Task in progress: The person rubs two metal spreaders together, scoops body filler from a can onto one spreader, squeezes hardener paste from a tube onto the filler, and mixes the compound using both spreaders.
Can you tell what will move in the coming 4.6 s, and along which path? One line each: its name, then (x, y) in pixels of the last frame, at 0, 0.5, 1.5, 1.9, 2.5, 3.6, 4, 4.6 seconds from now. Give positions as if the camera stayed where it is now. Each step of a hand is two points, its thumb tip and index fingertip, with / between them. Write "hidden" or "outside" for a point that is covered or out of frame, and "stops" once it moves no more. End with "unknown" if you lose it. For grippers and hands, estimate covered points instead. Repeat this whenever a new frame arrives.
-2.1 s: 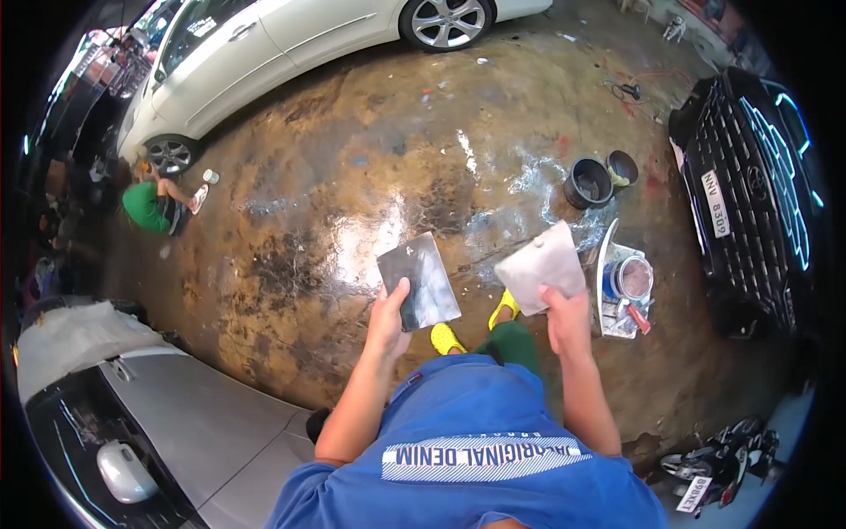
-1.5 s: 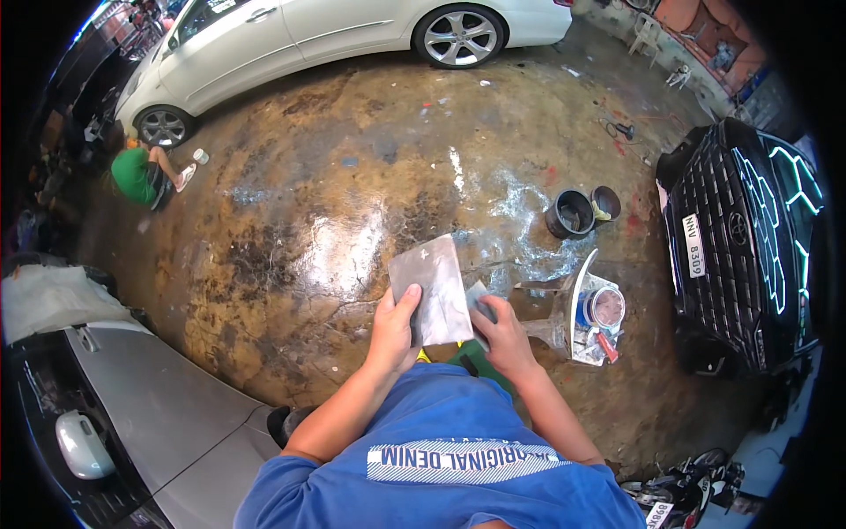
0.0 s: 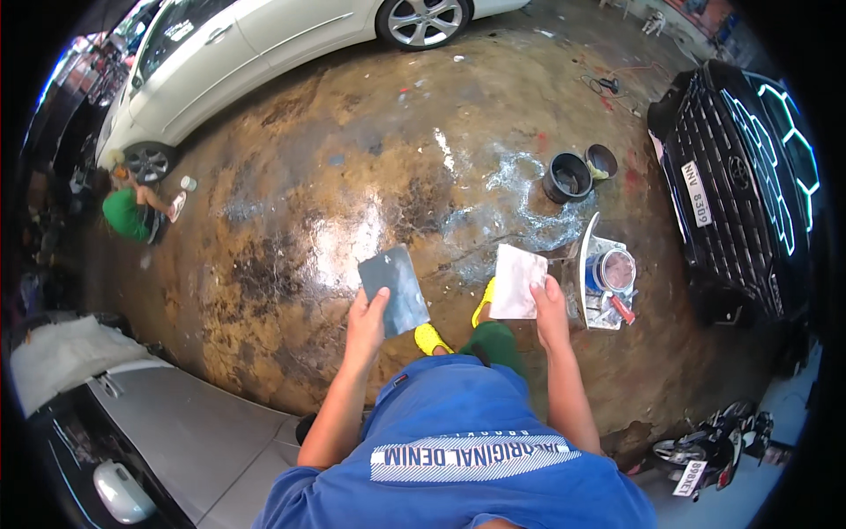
dark metal spreader: (394, 291) (404, 293) (417, 278) (413, 261) (409, 284) (436, 258) (444, 305) (434, 277)
pale smeared metal spreader: (518, 282) (503, 270) (421, 280) (409, 291) (482, 258) (442, 332) (471, 276) (461, 284)
left hand: (383, 287)/(385, 273) (394, 292)/(397, 275) (429, 307)/(428, 280) (420, 305)/(421, 287) (393, 268)/(397, 266) (461, 305)/(427, 235) (452, 334)/(430, 263) (453, 322)/(433, 247)
right hand: (534, 283)/(531, 274) (523, 267)/(516, 251) (443, 309)/(428, 275) (431, 305)/(421, 275) (483, 273)/(479, 253) (446, 337)/(437, 316) (468, 293)/(462, 267) (453, 317)/(442, 293)

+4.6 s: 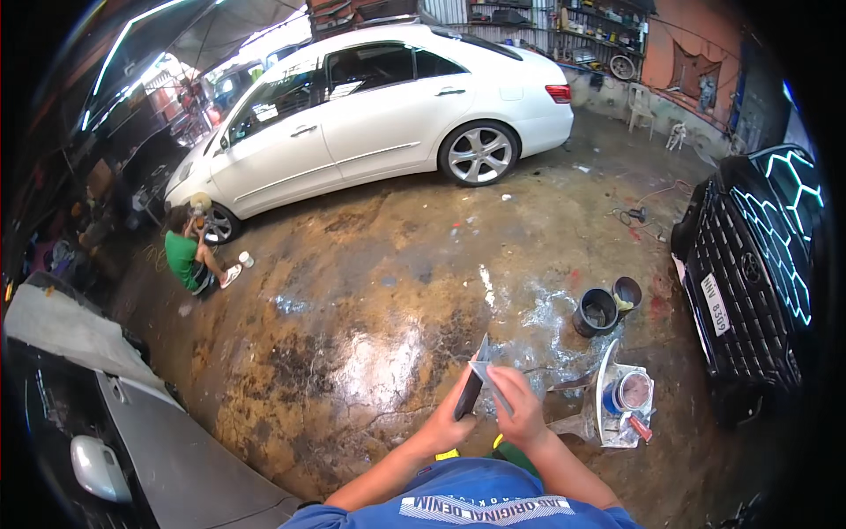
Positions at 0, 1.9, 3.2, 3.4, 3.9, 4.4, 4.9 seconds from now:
dark metal spreader: (471, 384) (521, 299) (536, 320) (529, 316) (532, 320) stops
pale smeared metal spreader: (493, 386) (526, 333) (592, 298) (595, 320) (565, 310) (563, 297) (564, 288)
left hand: (482, 420)/(473, 360) (520, 329)/(527, 309) (521, 307)/(526, 310) (515, 303)/(521, 308) (530, 303)/(515, 292) (536, 338)/(542, 320) (544, 338)/(545, 320)
right hand: (484, 413)/(478, 391) (542, 340)/(534, 317) (592, 307)/(590, 289) (593, 325)/(593, 302) (571, 319)/(564, 303) (560, 320)/(559, 293) (561, 322)/(560, 291)

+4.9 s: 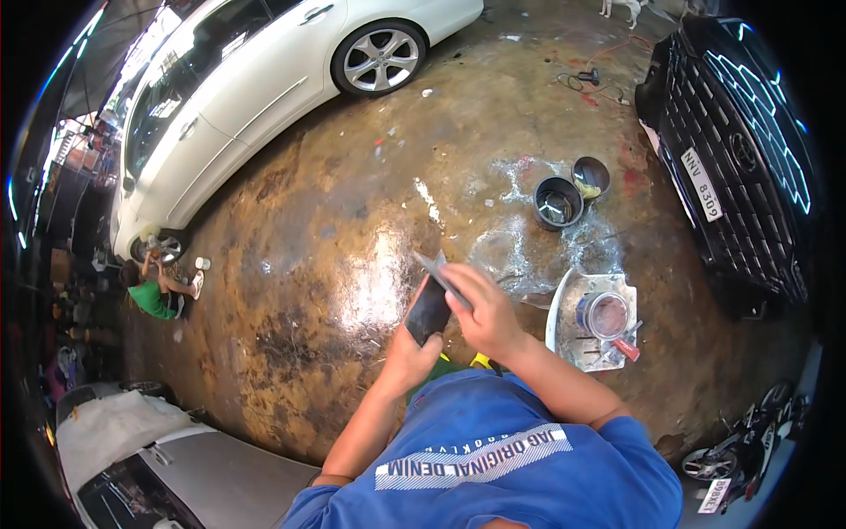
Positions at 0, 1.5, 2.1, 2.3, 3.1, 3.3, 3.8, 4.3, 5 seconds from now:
dark metal spreader: (428, 307) (436, 317) (463, 333) (456, 318) (416, 312) (418, 328) (340, 373) (410, 357) (365, 319)
pale smeared metal spreader: (443, 280) (458, 294) (494, 257) (477, 292) (453, 332) (445, 323) (464, 266) (420, 302) (454, 280)
left hand: (443, 332)/(442, 306) (414, 338)/(431, 300) (462, 348)/(460, 326) (456, 331)/(453, 312) (396, 333)/(410, 312) (404, 344)/(414, 324) (338, 399)/(334, 377) (414, 374)/(403, 355) (382, 355)/(386, 330)
right hand: (448, 326)/(431, 294) (490, 319)/(475, 295) (507, 236)/(505, 235) (482, 269)/(481, 265) (486, 338)/(475, 325) (474, 335)/(460, 323) (467, 268)/(470, 270) (445, 306)/(434, 301) (451, 290)/(441, 276)

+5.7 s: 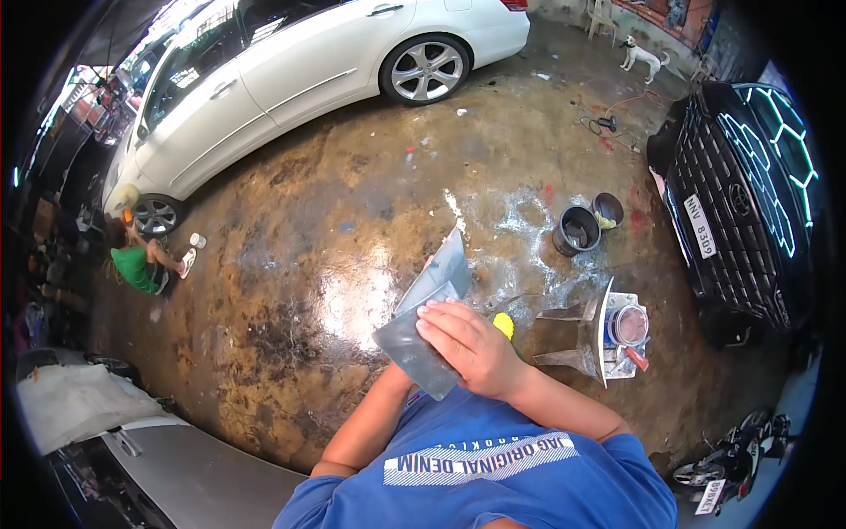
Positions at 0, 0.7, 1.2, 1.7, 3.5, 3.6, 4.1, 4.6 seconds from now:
dark metal spreader: (439, 278) (407, 293) (410, 305) (436, 311) (407, 311) (410, 324) (418, 340) (412, 336)
pale smeared metal spreader: (418, 346) (399, 367) (404, 386) (461, 316) (419, 330) (438, 296) (494, 278) (487, 308)
left hand: (440, 329)/(444, 303) (423, 354)/(419, 303) (424, 337)/(409, 277) (446, 346)/(432, 277) (414, 356)/(418, 321) (418, 351)/(419, 319) (412, 351)/(417, 325) (390, 332)/(404, 312)
right hand: (441, 353)/(425, 321) (436, 361)/(399, 346) (433, 383)/(402, 368) (464, 335)/(451, 313) (430, 356)/(407, 320) (439, 333)/(422, 294) (488, 296)/(481, 268) (486, 322)/(477, 297)

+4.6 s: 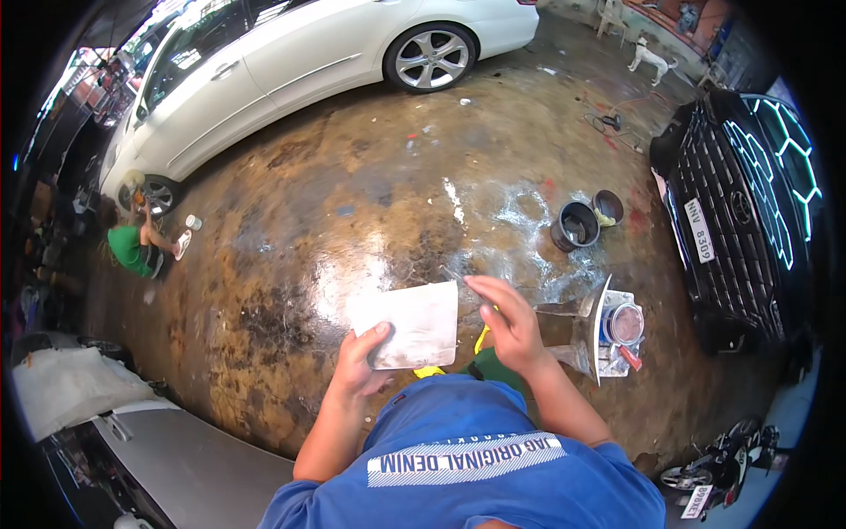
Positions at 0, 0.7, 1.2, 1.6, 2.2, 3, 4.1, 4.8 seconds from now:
dark metal spreader: (406, 325) (432, 297) (430, 285) (422, 300) (429, 289) (423, 316) (431, 304) (437, 324)
pale smeared metal spreader: (484, 300) (431, 344) (433, 314) (407, 370) (430, 327) (494, 325) (470, 314) (509, 286)
left hand: (384, 321)/(398, 300) (419, 338)/(430, 315) (432, 334)/(435, 309) (413, 339)/(423, 323) (431, 337)/(436, 310) (399, 305)/(416, 294) (406, 325)/(435, 293) (431, 344)/(435, 310)
right hand: (482, 315)/(474, 289) (449, 371)/(429, 340) (457, 341)/(437, 312) (441, 375)/(417, 362) (457, 319)/(453, 293) (488, 332)/(491, 307) (500, 330)/(487, 313) (510, 305)/(508, 275)

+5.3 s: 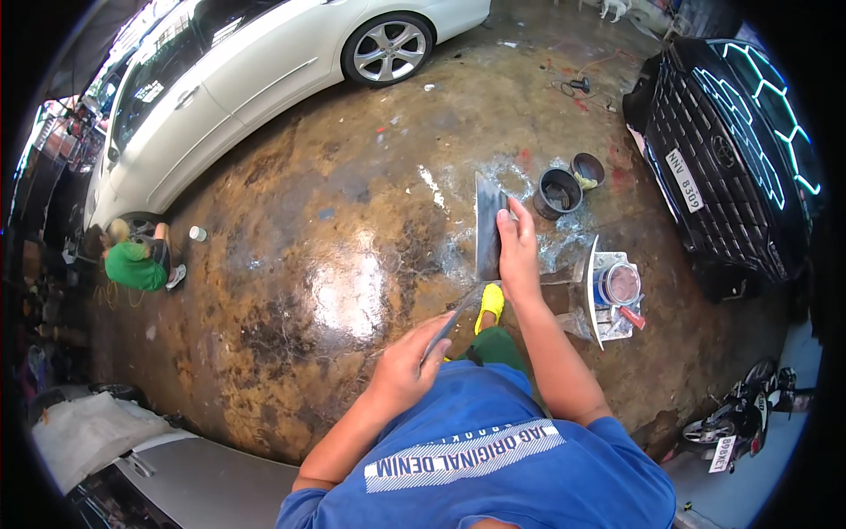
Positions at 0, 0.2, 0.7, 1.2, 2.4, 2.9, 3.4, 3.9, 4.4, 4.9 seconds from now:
dark metal spreader: (447, 324) (441, 312) (396, 275) (387, 308) (368, 291) (456, 293) (525, 310) (549, 327) (554, 362) (531, 382)
pale smeared metal spreader: (489, 227) (464, 253) (486, 293) (446, 292) (410, 277) (505, 274) (560, 391) (590, 350) (587, 337) (563, 361)
left hand: (444, 341)/(446, 313) (444, 325)/(442, 297) (385, 298)/(392, 272) (371, 328)/(382, 301) (365, 293)/(373, 281) (466, 313)/(463, 289) (532, 332)/(520, 305) (563, 348)/(558, 317) (571, 375)/(546, 328) (558, 383)/(542, 355)
right hand: (499, 212)/(504, 198) (474, 235)/(484, 219) (499, 286)/(503, 255) (473, 299)/(466, 289) (441, 309)/(441, 309) (526, 307)/(503, 293) (576, 377)/(570, 369) (587, 371)/(586, 360) (580, 368)/(584, 348) (565, 383)/(562, 360)

